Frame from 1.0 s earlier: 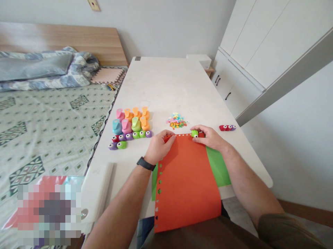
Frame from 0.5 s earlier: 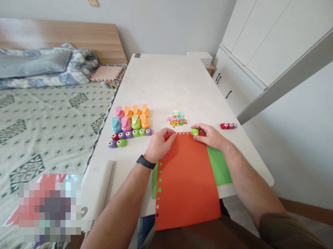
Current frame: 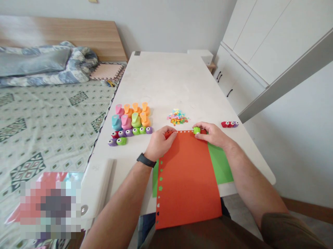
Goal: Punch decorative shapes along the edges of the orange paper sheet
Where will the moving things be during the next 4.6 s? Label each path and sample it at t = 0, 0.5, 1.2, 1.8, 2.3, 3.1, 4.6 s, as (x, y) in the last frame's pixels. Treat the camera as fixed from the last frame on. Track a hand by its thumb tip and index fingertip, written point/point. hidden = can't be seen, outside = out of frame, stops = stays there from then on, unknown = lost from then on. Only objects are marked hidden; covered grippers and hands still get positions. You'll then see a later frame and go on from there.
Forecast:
small green craft punch: (197, 130) (197, 131) (197, 131) (197, 131) (197, 131) (197, 130) (197, 122)
right hand: (196, 136)/(193, 129) (196, 136)/(194, 130) (195, 136)/(193, 130) (195, 136)/(193, 131) (195, 136)/(194, 131) (195, 136)/(193, 130) (199, 119)/(196, 122)

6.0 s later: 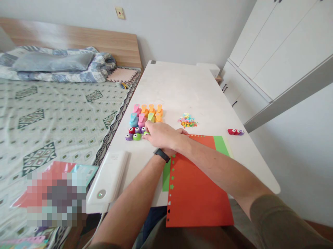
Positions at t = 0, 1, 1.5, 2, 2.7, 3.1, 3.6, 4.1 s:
small red craft punch: (231, 131) (231, 131) (231, 131) (231, 131) (231, 131) (220, 129) (211, 130) (210, 132)
right hand: (143, 137)/(144, 128) (144, 135)/(142, 134) (140, 138)/(143, 131) (177, 125)/(179, 119) (233, 132)/(233, 130) (221, 132)/(222, 128) (211, 135)/(208, 127) (210, 137)/(206, 130)

